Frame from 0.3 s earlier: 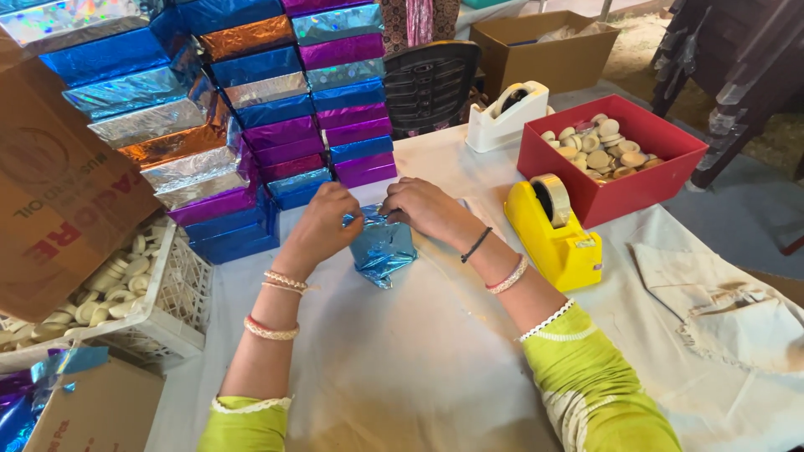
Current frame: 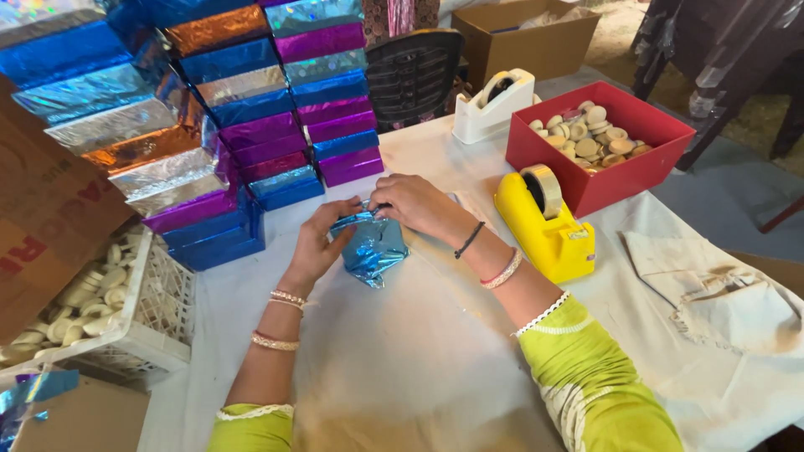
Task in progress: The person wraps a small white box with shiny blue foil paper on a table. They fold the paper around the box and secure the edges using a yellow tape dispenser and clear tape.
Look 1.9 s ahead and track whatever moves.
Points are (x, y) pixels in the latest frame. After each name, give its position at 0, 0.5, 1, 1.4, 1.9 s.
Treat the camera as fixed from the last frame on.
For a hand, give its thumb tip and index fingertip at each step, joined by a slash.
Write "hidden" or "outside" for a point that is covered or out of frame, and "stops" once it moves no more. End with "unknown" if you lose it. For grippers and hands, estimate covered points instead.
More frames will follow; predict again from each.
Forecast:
right hand: (379, 218)/(377, 209) (381, 214)/(368, 202) (377, 205)/(373, 196) (375, 207)/(372, 205) (384, 202)/(370, 196)

